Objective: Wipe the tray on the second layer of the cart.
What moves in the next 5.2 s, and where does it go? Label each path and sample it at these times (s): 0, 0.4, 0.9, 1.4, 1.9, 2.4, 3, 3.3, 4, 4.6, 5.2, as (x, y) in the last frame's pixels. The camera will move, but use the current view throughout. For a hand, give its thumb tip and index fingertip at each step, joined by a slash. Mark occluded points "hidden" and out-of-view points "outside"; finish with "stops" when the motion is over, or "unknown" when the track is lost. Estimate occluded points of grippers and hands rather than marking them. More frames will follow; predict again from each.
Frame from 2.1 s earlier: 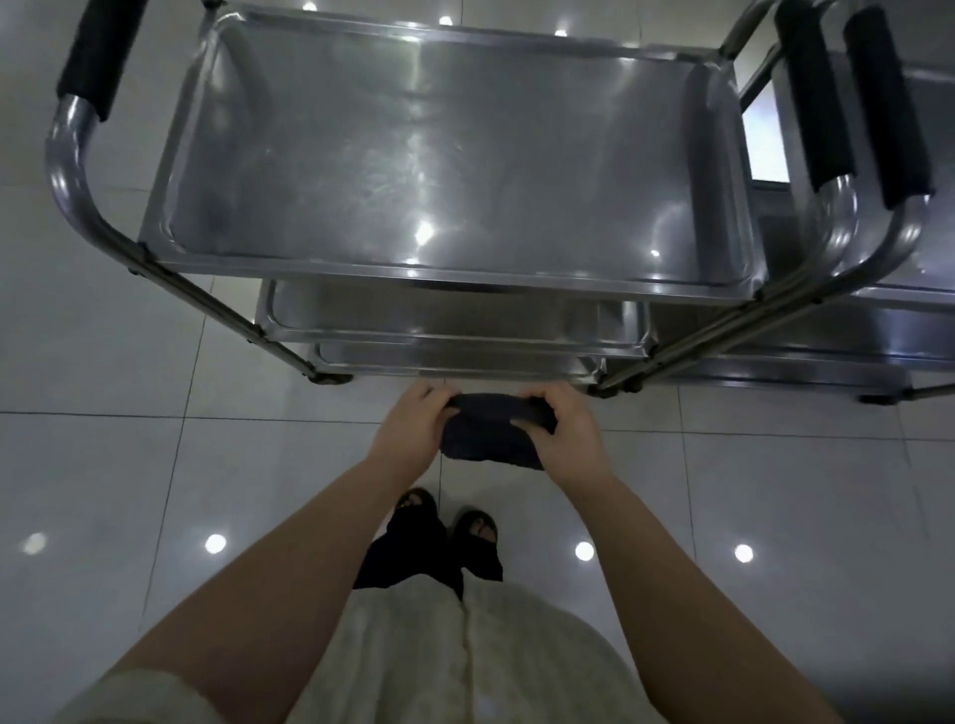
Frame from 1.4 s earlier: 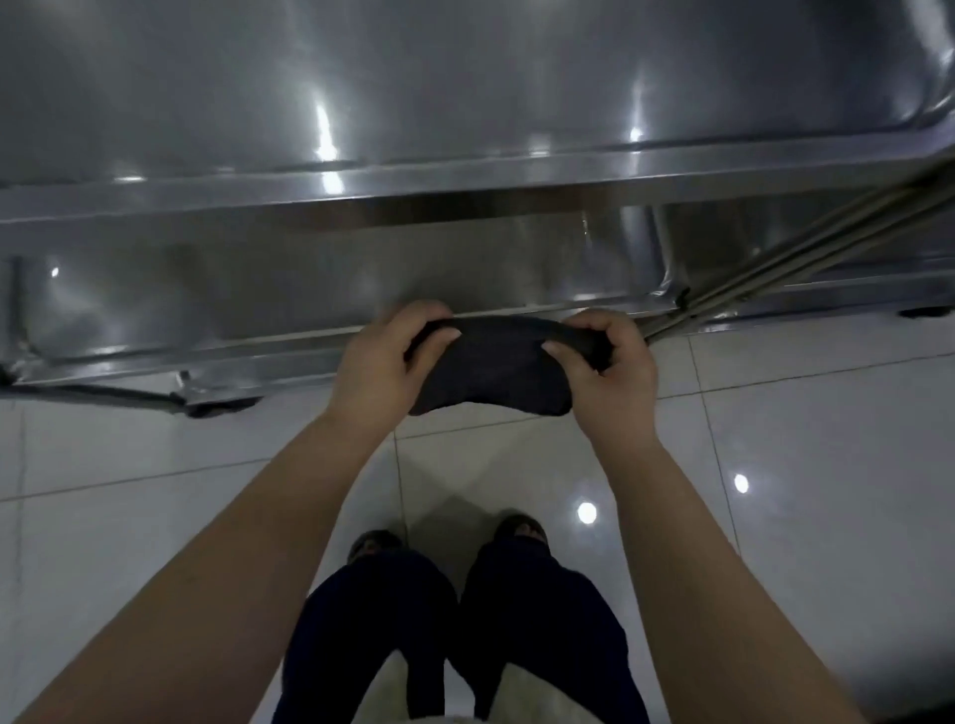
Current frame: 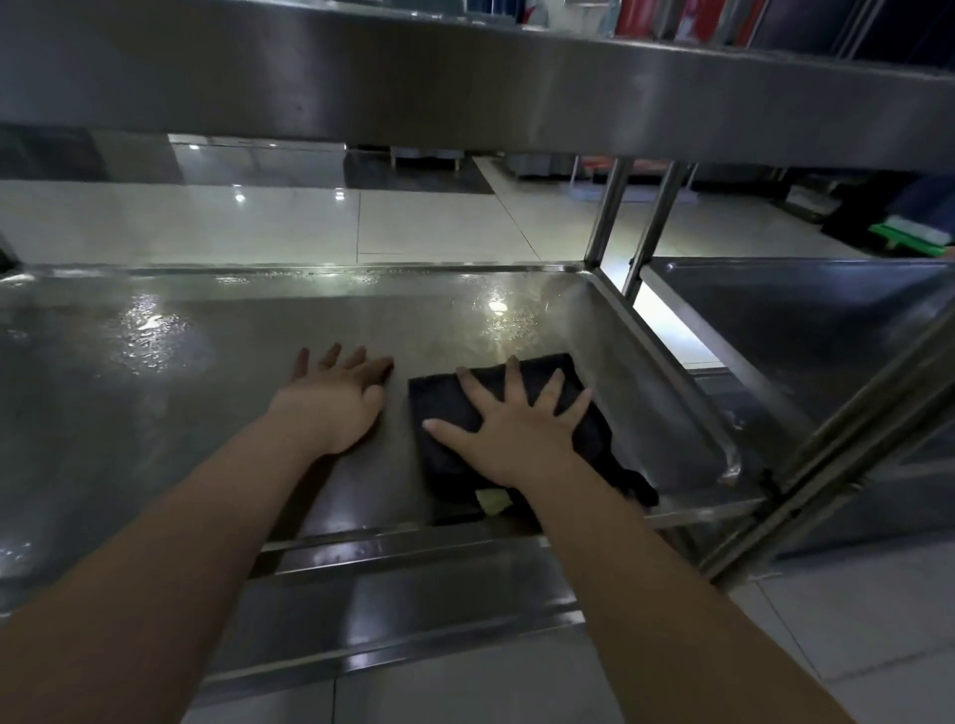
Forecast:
dark folded cleaning cloth: (510, 434) (514, 430) (477, 392) (626, 362) (550, 350) (599, 351) (436, 331) (563, 328) (466, 469) (494, 349) (576, 437)
left hand: (376, 382)/(387, 353) (406, 384)/(412, 348) (388, 372)/(390, 337) (388, 372)/(389, 344) (372, 374)/(380, 340) (408, 339)/(386, 301) (367, 336)/(359, 295) (385, 336)/(376, 303) (380, 333)/(373, 304) (362, 366)/(368, 344) (362, 364)/(369, 339)
right hand: (431, 421)/(464, 366) (438, 423)/(461, 368) (396, 397)/(420, 348) (549, 341)/(588, 323) (488, 337)/(509, 310) (530, 330)/(560, 309) (374, 323)/(381, 296) (507, 312)/(528, 292) (381, 482)/(400, 410) (426, 337)/(451, 309) (519, 426)/(525, 375)

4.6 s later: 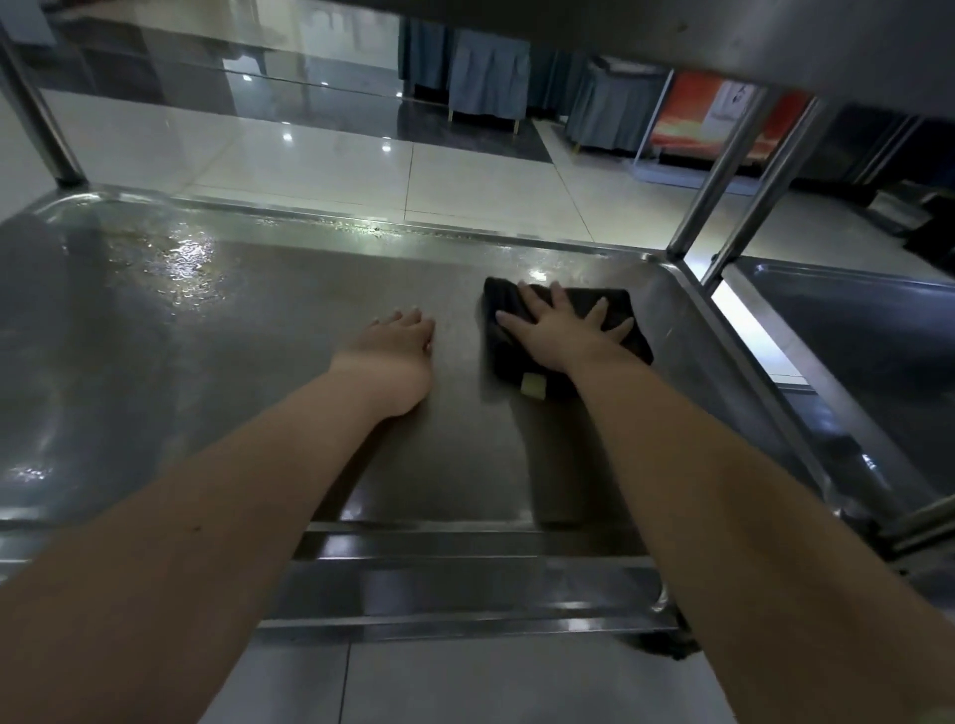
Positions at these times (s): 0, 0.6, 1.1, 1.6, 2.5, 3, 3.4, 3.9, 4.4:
dark folded cleaning cloth: (564, 337) (657, 452) (672, 382) (549, 462) (485, 462) (359, 474) (389, 343) (446, 391) (262, 418)
left hand: (423, 337)/(430, 314) (424, 336)/(432, 309) (424, 339)/(428, 313) (414, 323)/(426, 300) (151, 381)/(170, 328) (142, 383)/(168, 326) (149, 383)/(168, 324) (152, 378)/(175, 329) (63, 331)/(94, 295)
right hand: (494, 314)/(521, 286) (596, 431)/(602, 373) (606, 358)/(626, 326) (453, 459)/(470, 384) (412, 460)/(445, 378) (264, 461)/(334, 393) (300, 314)/(360, 286) (351, 350)/(424, 326) (145, 401)/(215, 338)

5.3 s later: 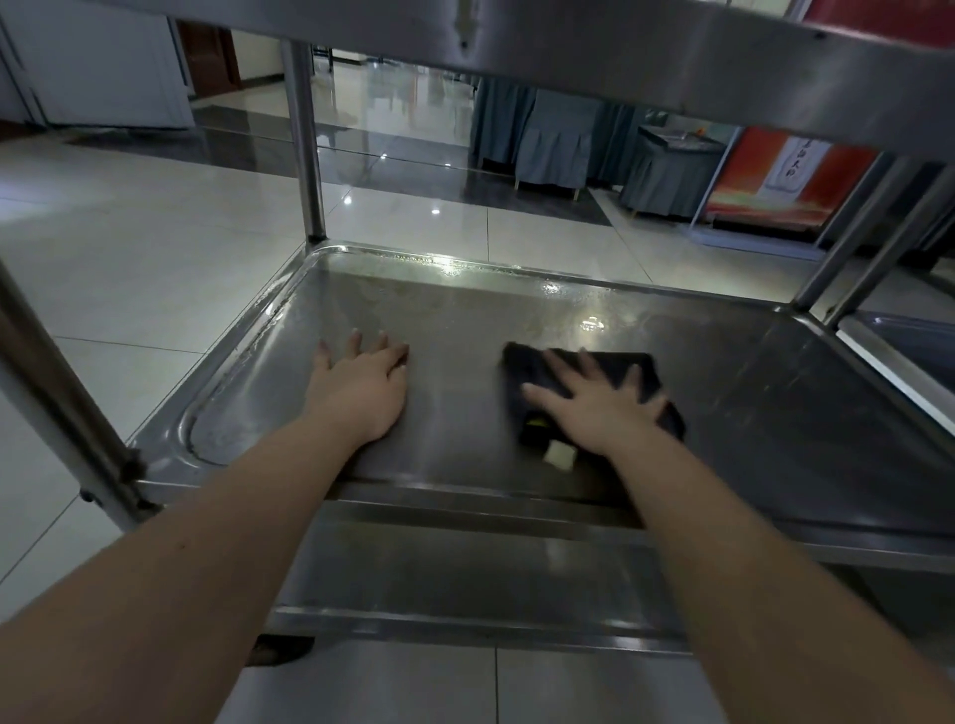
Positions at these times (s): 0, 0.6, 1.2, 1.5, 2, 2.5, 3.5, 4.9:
dark folded cleaning cloth: (589, 400) (652, 367) (666, 361) (638, 350) (522, 330) (559, 322) (561, 321) (641, 468)
left hand: (398, 359)/(402, 337) (421, 341)/(425, 315) (401, 328)/(403, 314) (400, 323)/(404, 319) (405, 318)/(389, 300) (409, 322)/(393, 303) (425, 334)/(430, 317) (489, 372)/(492, 343)
right hand: (521, 386)/(547, 352) (594, 341)/(624, 326) (614, 340)/(633, 326) (579, 322)/(610, 309) (469, 317)/(483, 293) (499, 302)/(525, 286) (508, 301)/(530, 285) (583, 469)/(586, 409)

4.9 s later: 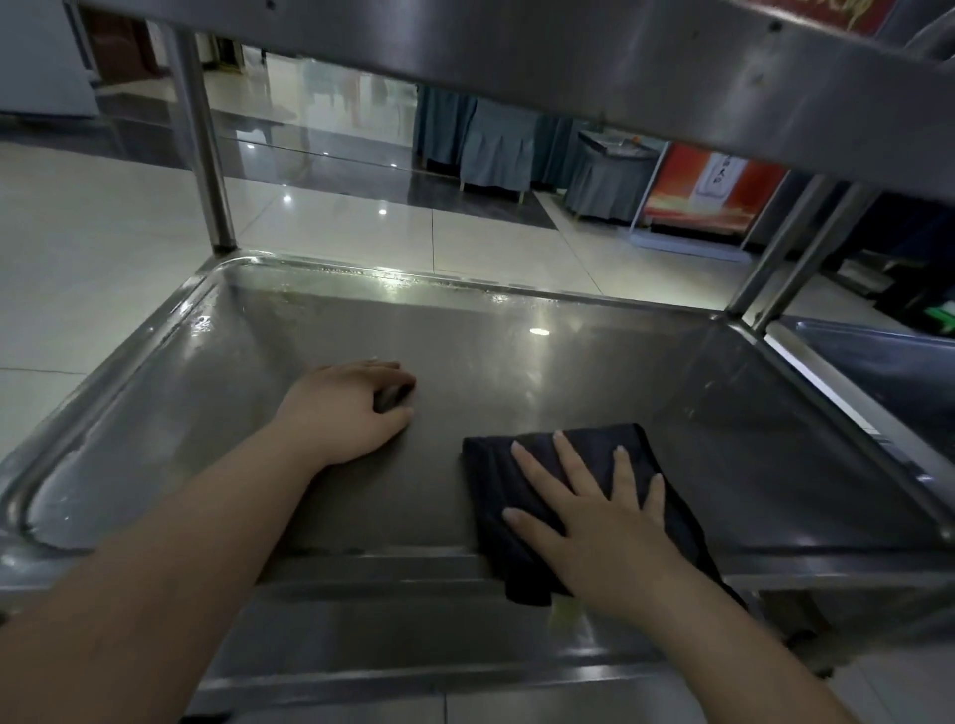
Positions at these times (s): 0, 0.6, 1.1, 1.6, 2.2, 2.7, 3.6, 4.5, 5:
dark folded cleaning cloth: (579, 511) (249, 491) (232, 490) (229, 430) (210, 382) (253, 344) (342, 343) (252, 419) (314, 498)
left hand: (415, 402)/(420, 367) (203, 389)/(245, 356) (331, 460)/(313, 394) (323, 405)/(311, 354) (294, 363)/(281, 322) (330, 325)/(305, 291) (406, 347)/(396, 308) (339, 408)/(326, 352) (403, 507)/(398, 426)
right hand: (516, 517)/(521, 442) (110, 491)/(171, 432) (386, 445)/(387, 402) (449, 435)/(453, 395) (427, 400)/(432, 367) (378, 367)/(389, 335) (357, 376)/(431, 317) (379, 417)/(398, 370) (441, 455)/(443, 416)

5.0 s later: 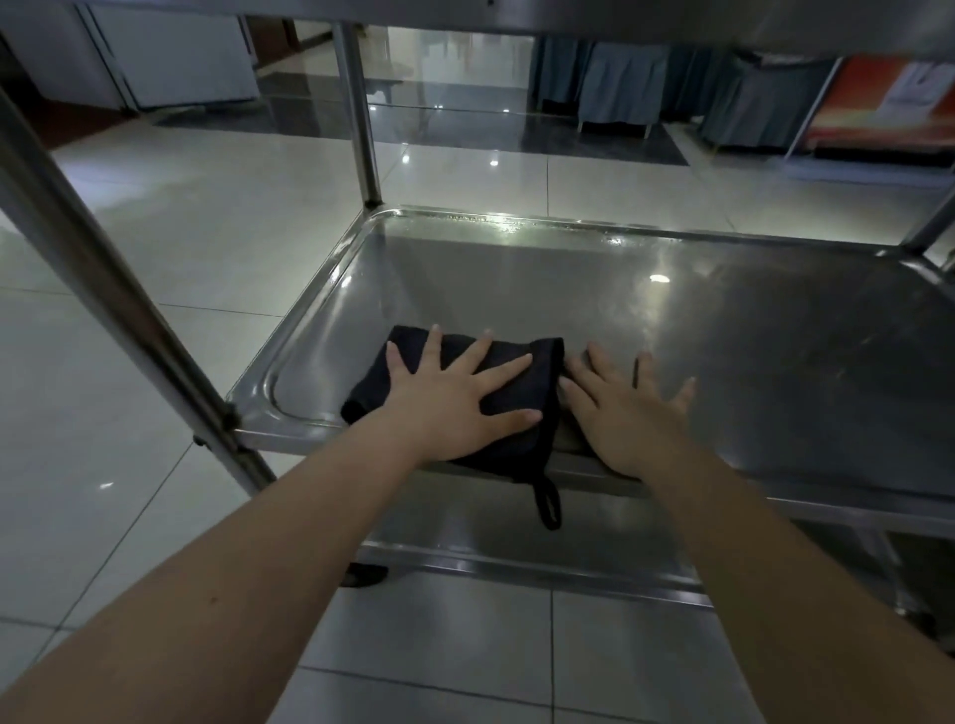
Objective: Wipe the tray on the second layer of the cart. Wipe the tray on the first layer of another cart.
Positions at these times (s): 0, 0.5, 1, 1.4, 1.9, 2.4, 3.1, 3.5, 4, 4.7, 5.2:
dark folded cleaning cloth: (463, 400) (409, 411) (462, 418) (409, 353) hidden hidden outside outside outside outside outside
left hand: (534, 411)/(528, 350) (490, 411)/(470, 346) (417, 357)/(402, 353) (305, 344)/(302, 312) unknown
right hand: (564, 377)/(565, 346) (493, 352)/(489, 324) (511, 364)/(517, 356) (518, 353)/(509, 298) unknown

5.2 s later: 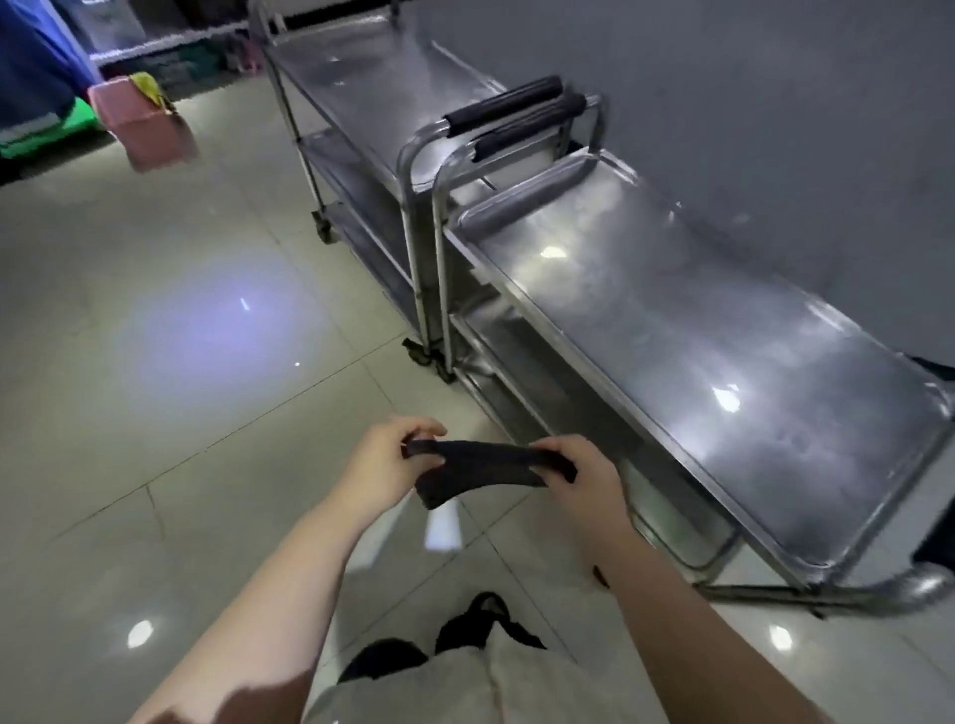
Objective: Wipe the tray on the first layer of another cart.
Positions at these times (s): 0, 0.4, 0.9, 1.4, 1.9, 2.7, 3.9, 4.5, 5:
dark folded cleaning cloth: (485, 466) (563, 439) (635, 507) (661, 517) (696, 485) (651, 493) (598, 448) (571, 410) (581, 423)
left hand: (437, 462)/(447, 438) (526, 417)/(536, 408) (632, 473)/(634, 469) (655, 440)/(666, 430) (647, 425)/(658, 414) (644, 427)/(657, 418) (596, 395)/(618, 393) (553, 358)/(565, 354) (557, 362)/(570, 355)
right hand: (547, 471)/(530, 452) (609, 480)/(600, 448) (677, 534)/(687, 526) (661, 499)/(699, 502) (692, 458)/(729, 456) (634, 468)/(669, 462) (578, 425)/(608, 415) (550, 393)/(576, 378) (561, 398)/(589, 388)

